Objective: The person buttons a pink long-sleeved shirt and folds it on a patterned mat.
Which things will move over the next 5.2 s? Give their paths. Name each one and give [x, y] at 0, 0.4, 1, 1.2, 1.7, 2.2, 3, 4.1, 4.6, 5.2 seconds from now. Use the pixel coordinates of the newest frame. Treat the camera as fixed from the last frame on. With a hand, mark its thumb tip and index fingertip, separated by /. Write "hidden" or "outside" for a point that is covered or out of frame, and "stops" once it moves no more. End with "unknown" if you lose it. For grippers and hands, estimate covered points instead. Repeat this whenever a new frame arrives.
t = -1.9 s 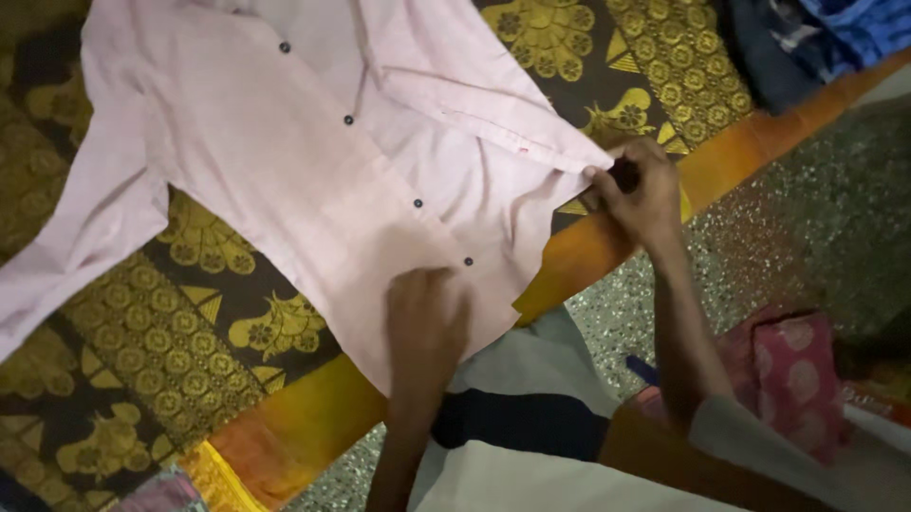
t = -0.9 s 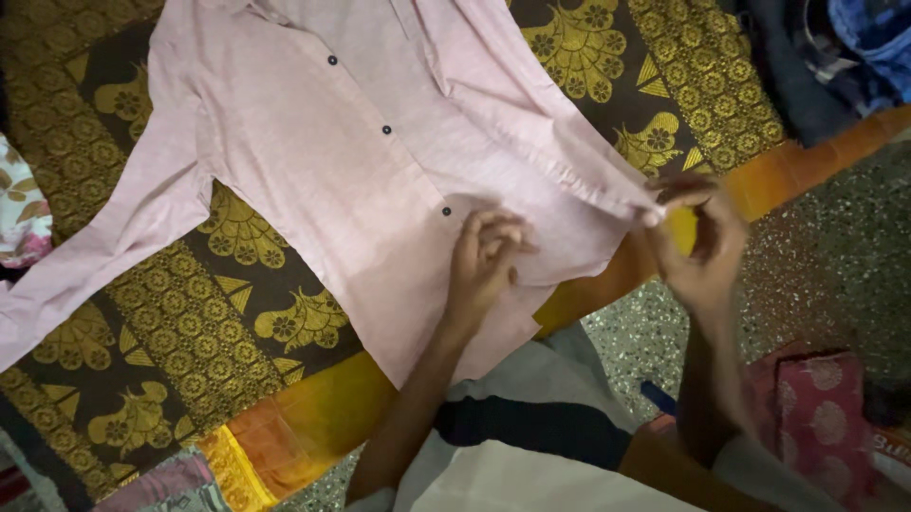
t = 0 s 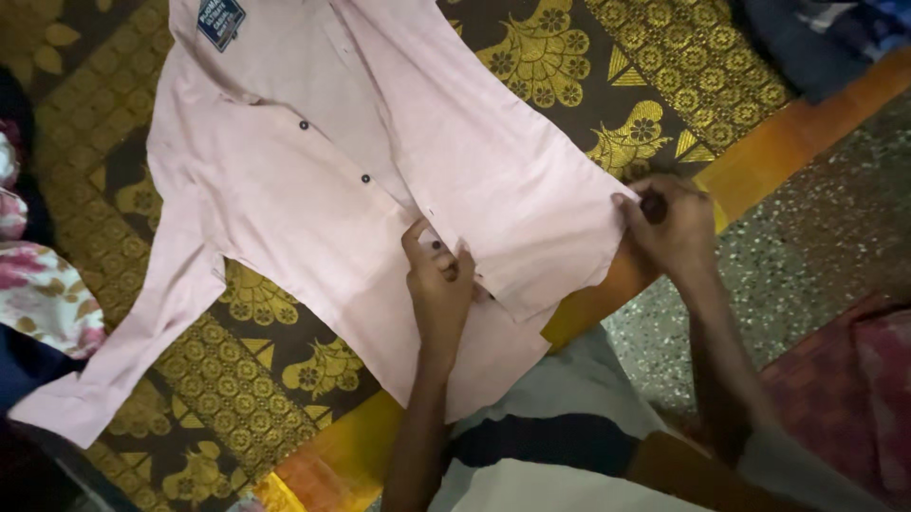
pink long-sleeved shirt: [382, 179] [396, 180] [396, 179] [394, 174] [390, 174] [399, 174] [461, 173] [423, 182] [381, 191] [375, 187]
left hand: [464, 248]/[428, 221] [464, 256]/[447, 238] outside/[311, 11] outside [265, 6]/[266, 19] [185, 9]/[177, 0] [488, 11]/[500, 11] [489, 81]/[499, 40] [565, 353]/[549, 332] [550, 360]/[548, 346]
right hand: [617, 198]/[635, 190] [631, 205]/[642, 195] [643, 208]/[653, 198] [643, 203]/[652, 195] [639, 204]/[649, 197] [641, 203]/[651, 194] [656, 212]/[681, 191] [650, 226]/[672, 210] [600, 287]/[593, 275] [610, 297]/[603, 286]

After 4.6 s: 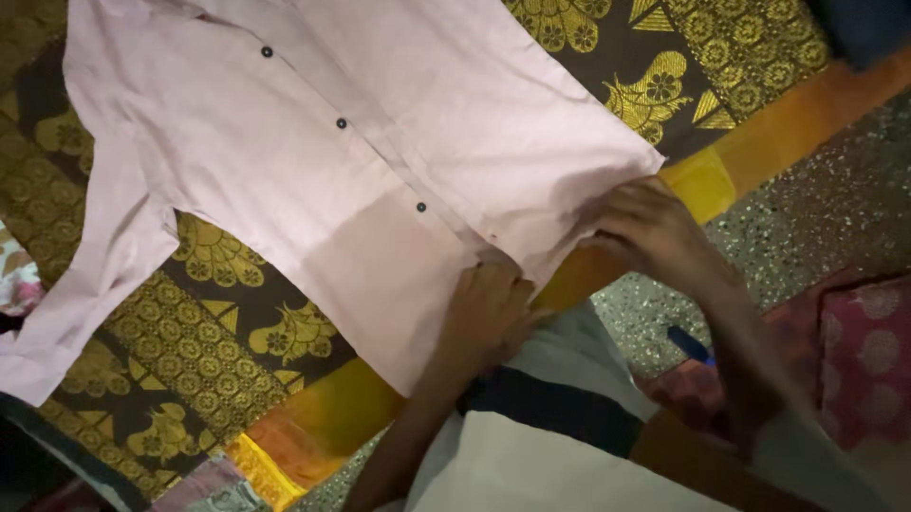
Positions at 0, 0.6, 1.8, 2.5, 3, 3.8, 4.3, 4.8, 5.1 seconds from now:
pink long-sleeved shirt: [359, 125] [353, 121] [310, 118] [308, 112] [310, 118] [319, 121] [314, 123] stops
left hand: [545, 311]/[529, 290] [529, 319]/[527, 305] [427, 255]/[425, 252] [430, 256]/[431, 252] [437, 256]/[438, 252] [439, 257]/[447, 252] [440, 253]/[446, 257] [435, 259]/[435, 256] [439, 267]/[431, 260]
right hand: [586, 247]/[581, 233] [596, 257]/[590, 245] [450, 237]/[447, 227] [456, 237]/[450, 223] [451, 250]/[443, 239] [452, 256]/[452, 242] [451, 259]/[446, 240] [452, 254]/[446, 243] [445, 250]/[442, 238]

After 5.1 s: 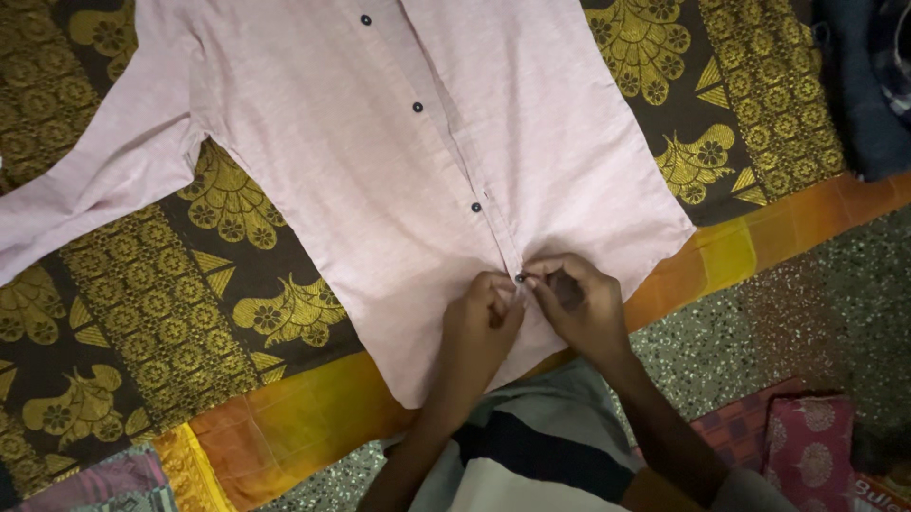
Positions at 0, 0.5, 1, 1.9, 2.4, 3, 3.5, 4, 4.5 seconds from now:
left hand: [522, 298]/[513, 289] [529, 340]/[520, 315] [534, 352]/[539, 316] [555, 378]/[557, 338] [461, 230]/[461, 216] [481, 213]/[477, 210] stops
right hand: [530, 282]/[531, 269] [550, 327]/[556, 284] [593, 326]/[596, 312] [569, 350]/[565, 337] [512, 221]/[509, 210] [499, 201]/[500, 195] [497, 206]/[485, 191] [493, 209]/[482, 190] [485, 213]/[491, 183]

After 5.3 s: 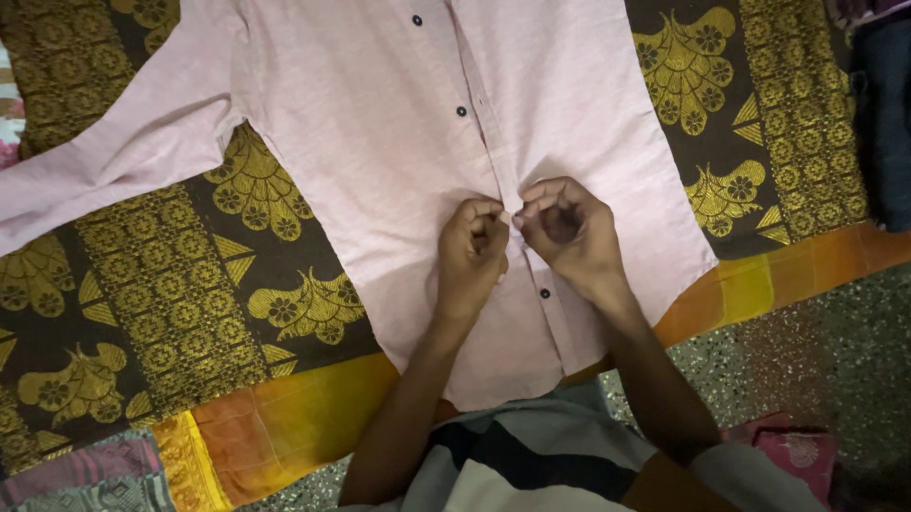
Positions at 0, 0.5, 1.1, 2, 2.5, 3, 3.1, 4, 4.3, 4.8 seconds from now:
pink long-sleeved shirt: [471, 118] [471, 118] [471, 115] [474, 104] [477, 107] [484, 103] stops
left hand: [505, 221]/[504, 211] [506, 222]/[506, 212] [504, 221]/[501, 216] [484, 209]/[478, 194] [464, 95]/[465, 97] [473, 90]/[476, 88] [474, 87]/[477, 88] [475, 86]/[479, 86] [474, 94]/[475, 88] [471, 89]/[473, 81]
right hand: [521, 222]/[526, 197] [523, 223]/[525, 192] [524, 223]/[529, 183] [528, 183]/[536, 160] [484, 101]/[495, 89] [497, 95]/[502, 78] [493, 94]/[497, 75] [489, 94]/[491, 71] [498, 93]/[495, 71] outside

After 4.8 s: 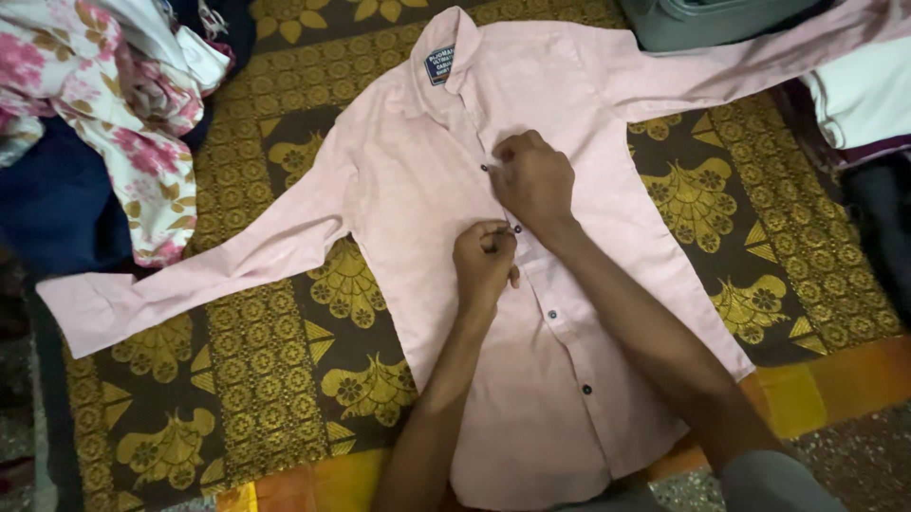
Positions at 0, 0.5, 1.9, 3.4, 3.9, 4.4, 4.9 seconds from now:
left hand: [511, 235]/[512, 229] [481, 193]/[485, 187] [494, 160]/[497, 169] [442, 107]/[450, 82] [450, 74]/[432, 54] [480, 103]/[468, 105] [472, 105]/[473, 96]
right hand: [493, 167]/[500, 155] [516, 153]/[518, 147] [500, 166]/[496, 149] [486, 107]/[494, 100] [503, 89]/[501, 84] [492, 99]/[495, 84] [497, 92]/[492, 76]

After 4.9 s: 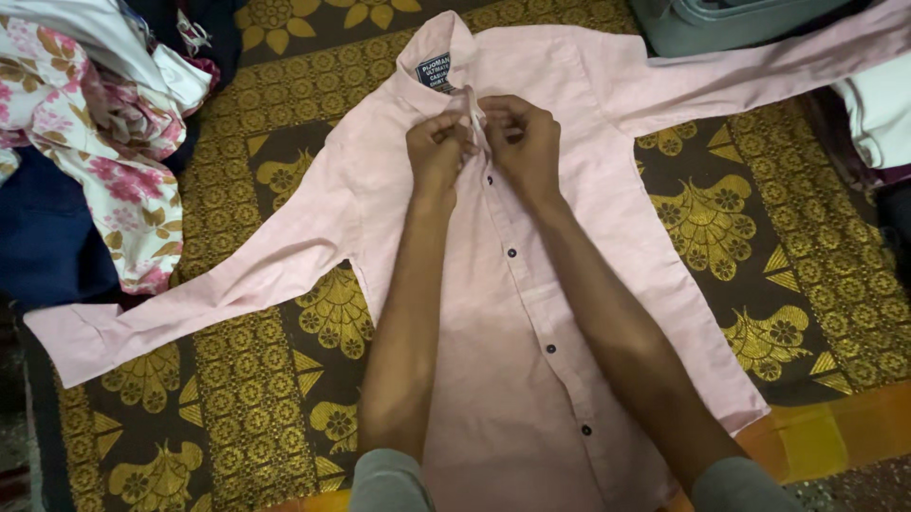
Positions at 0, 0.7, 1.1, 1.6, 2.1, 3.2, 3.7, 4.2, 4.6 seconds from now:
pink long-sleeved shirt: [515, 262] [515, 259] [513, 257] [513, 257] [511, 258] [518, 253] [504, 242] [502, 236] [494, 266]
left hand: [465, 128]/[467, 119] [465, 128]/[467, 120] [465, 127]/[467, 118] [465, 127]/[468, 124] [446, 118]/[438, 99] [347, 125]/[323, 116] [298, 88]/[275, 84] [324, 181]/[316, 172] [338, 253]/[328, 267]
right hand: [488, 118]/[481, 102] [486, 122]/[481, 98] [480, 125]/[476, 102] [471, 129]/[475, 105] [497, 104]/[473, 88] [536, 22]/outside unknown

